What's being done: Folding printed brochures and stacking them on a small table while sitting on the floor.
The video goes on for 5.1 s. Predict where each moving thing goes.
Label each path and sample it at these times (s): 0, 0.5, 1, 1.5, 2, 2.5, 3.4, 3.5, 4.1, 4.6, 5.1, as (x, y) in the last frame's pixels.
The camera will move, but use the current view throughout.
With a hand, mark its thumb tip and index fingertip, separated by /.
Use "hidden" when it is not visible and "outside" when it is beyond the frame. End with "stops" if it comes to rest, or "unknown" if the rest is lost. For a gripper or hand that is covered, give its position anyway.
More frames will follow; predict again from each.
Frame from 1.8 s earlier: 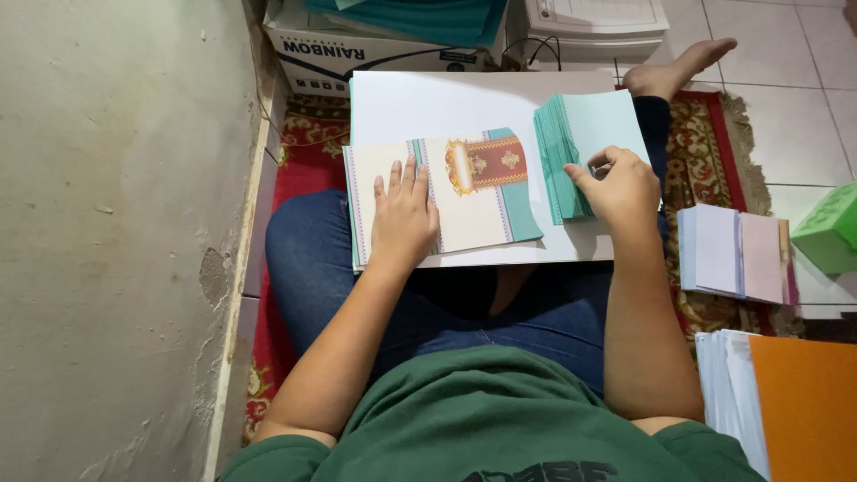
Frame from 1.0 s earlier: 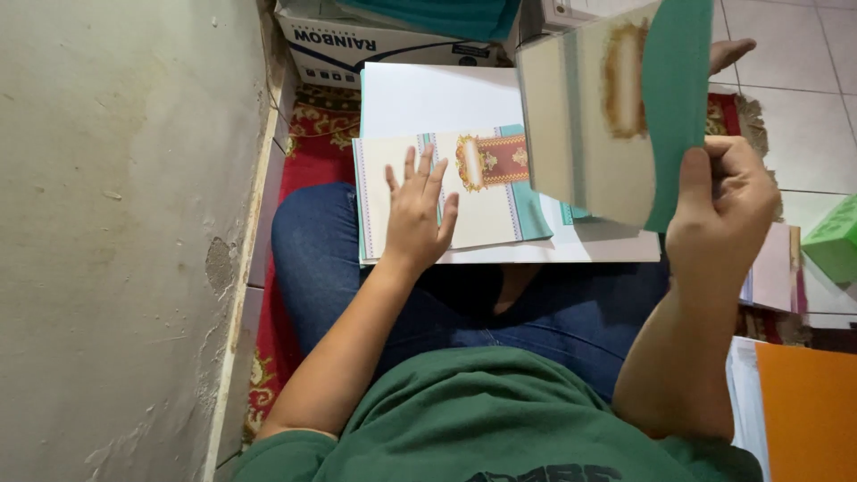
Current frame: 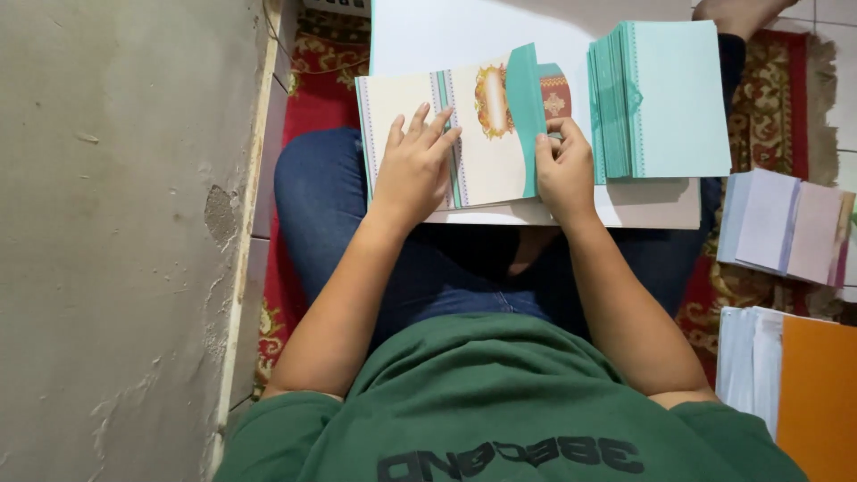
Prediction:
right hand: (542, 136)/(537, 132) (544, 140)/(536, 137) (547, 143)/(538, 139) (546, 143)/(537, 140) (519, 180)/(544, 118) (562, 177)/(571, 131) (507, 159)/(519, 127) (503, 157)/(516, 121) (495, 140)/(514, 102) (493, 133)/(511, 94) (489, 123)/(510, 85)

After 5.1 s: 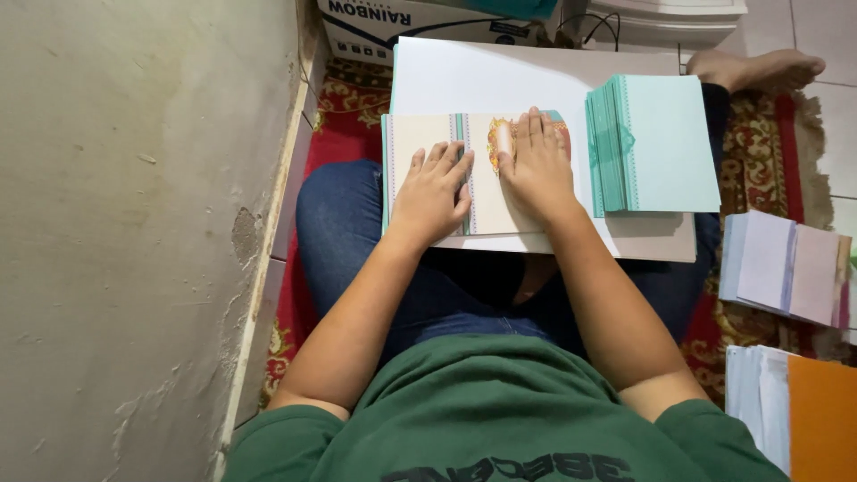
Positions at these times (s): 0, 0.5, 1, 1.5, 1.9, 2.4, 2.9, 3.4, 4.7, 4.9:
left hand: (462, 190)/(471, 153) (477, 210)/(477, 172) (483, 146)/(471, 113) (486, 173)/(475, 136) (483, 172)/(476, 138) (480, 173)/(475, 137) (481, 176)/(475, 138) (485, 138)/(465, 109) (483, 176)/(468, 141) (476, 179)/(467, 143)
right hand: (502, 153)/(523, 119) (504, 172)/(525, 137) (503, 172)/(525, 135) (498, 148)/(521, 116) (505, 189)/(527, 151) (509, 158)/(519, 125) (510, 162)/(523, 128) (510, 165)/(522, 131) (514, 163)/(526, 127) (514, 173)/(528, 133)

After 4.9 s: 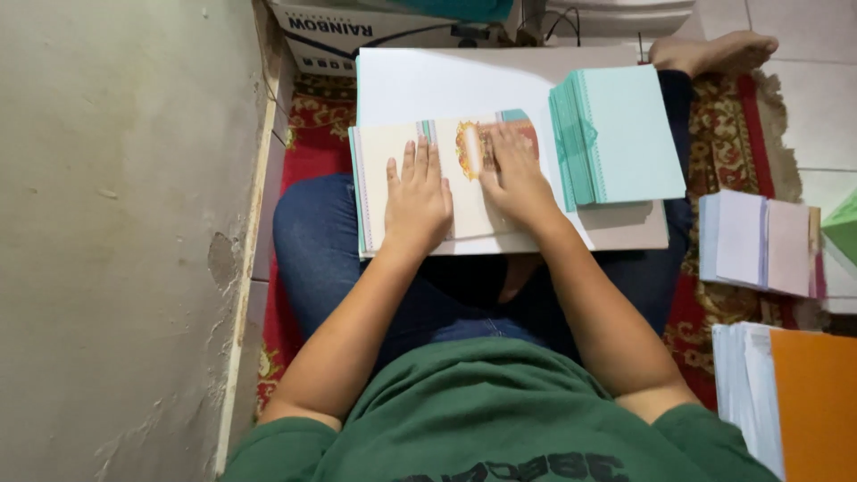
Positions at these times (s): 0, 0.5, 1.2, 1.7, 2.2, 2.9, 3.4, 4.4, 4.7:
cream and teal printed brochure: (629, 134) (628, 136) (628, 135) (462, 135) (442, 170) (439, 173) (438, 174) (441, 176) (448, 176)
left hand: (445, 183)/(433, 148) (444, 183)/(434, 149) (446, 189)/(433, 153) (364, 160)/(351, 114) (440, 183)/(445, 156) stops
right hand: (483, 173)/(493, 132) (574, 161)/(601, 139) (680, 134)/(676, 132) (564, 147)/(563, 142) (520, 159)/(510, 162) (518, 167)/(507, 171) (519, 167)/(509, 171) (513, 187)/(515, 155) (541, 182)/(545, 147)

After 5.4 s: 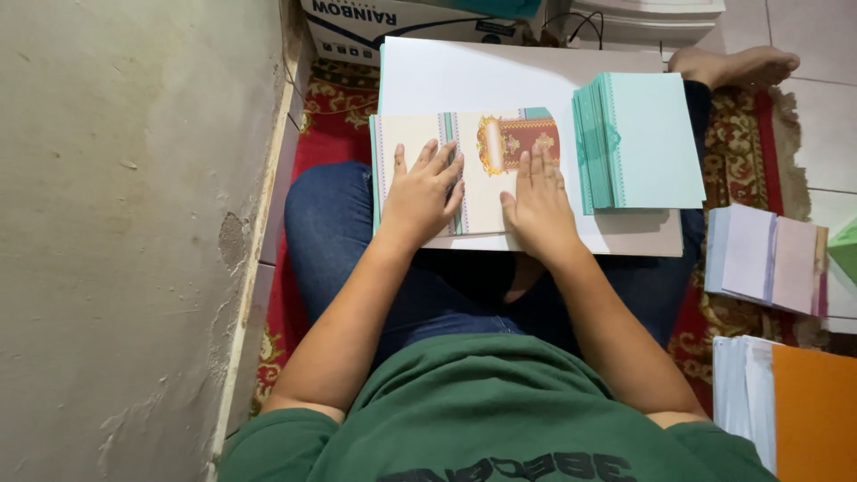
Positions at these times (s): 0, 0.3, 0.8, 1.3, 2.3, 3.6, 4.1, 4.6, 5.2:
left hand: (462, 182)/(463, 157) (462, 183)/(463, 157) (460, 183)/(464, 158) (461, 188)/(465, 161) (472, 161)/(460, 127) (465, 170)/(457, 137) (466, 159)/(452, 128) (475, 182)/(459, 146) (474, 192)/(461, 155)
right hand: (503, 195)/(524, 158) (502, 194)/(521, 157) (499, 167)/(514, 132) (495, 156)/(513, 123) (489, 168)/(512, 129) (489, 179)/(512, 144) (491, 179)/(513, 139) (492, 182)/(513, 141) (595, 179)/(625, 168)

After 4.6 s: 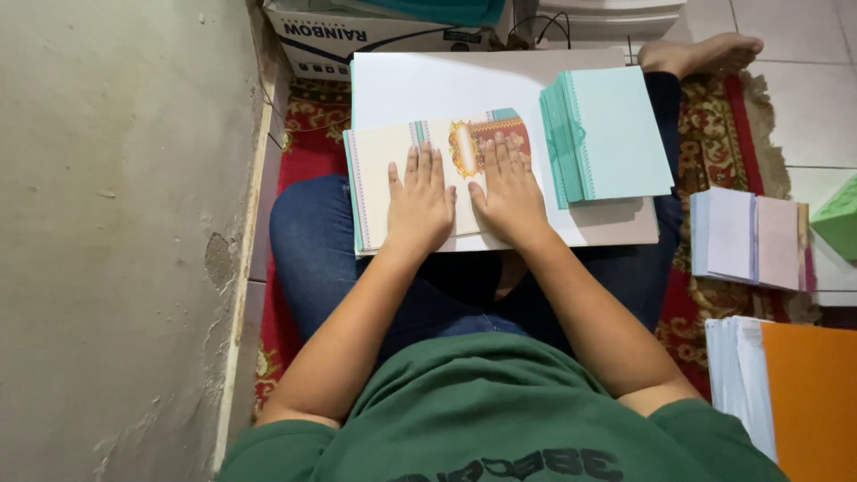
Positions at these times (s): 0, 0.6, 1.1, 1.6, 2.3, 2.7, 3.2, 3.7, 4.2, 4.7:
cream and teal printed brochure: (617, 134) (616, 141) (618, 139) (602, 112) (435, 173) (437, 175) (438, 177) (443, 181) stops
left hand: (453, 187)/(435, 154) (452, 197)/(438, 162) (451, 200)/(439, 163) (436, 197)/(436, 169) (431, 178)/(443, 154) (431, 186)/(435, 156) (434, 186)/(438, 157) stops
right hand: (471, 187)/(489, 146) (570, 177)/(598, 164) (601, 168)/(604, 173) (705, 144)/(692, 150) (521, 181)/(510, 170) (516, 183)/(506, 163) (515, 186)/(508, 163) (520, 206)/(528, 167) (511, 210)/(534, 188) (468, 190)/(490, 156)

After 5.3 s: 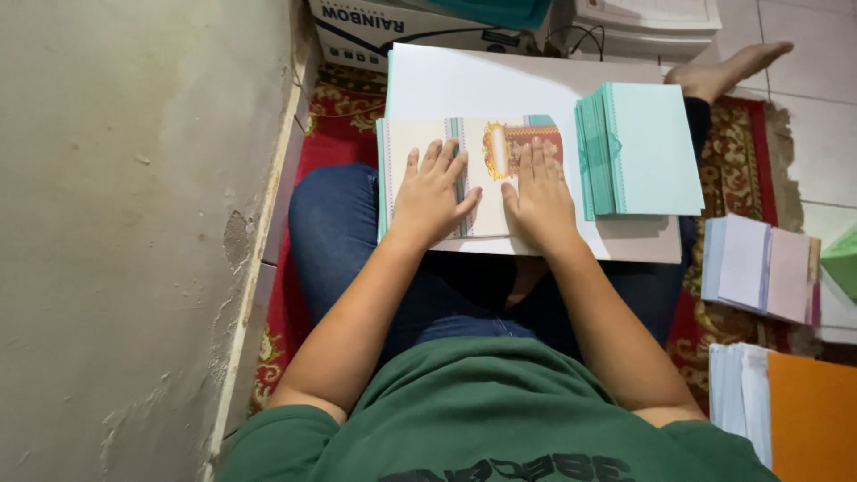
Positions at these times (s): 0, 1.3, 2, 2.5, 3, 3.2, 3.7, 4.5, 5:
left hand: (480, 190)/(464, 156) (477, 191)/(465, 158) (479, 148)/(458, 116) (484, 175)/(466, 140) (482, 174)/(466, 140) (484, 176)/(467, 140) (483, 171)/(463, 138) (470, 139)/(450, 110) (472, 141)/(454, 111)
right hand: (503, 185)/(526, 149) (499, 167)/(519, 133) (501, 181)/(521, 142) (501, 192)/(523, 155) (500, 165)/(518, 130) (502, 199)/(523, 155) (496, 155)/(517, 119) (492, 149)/(516, 116) (501, 181)/(521, 144)

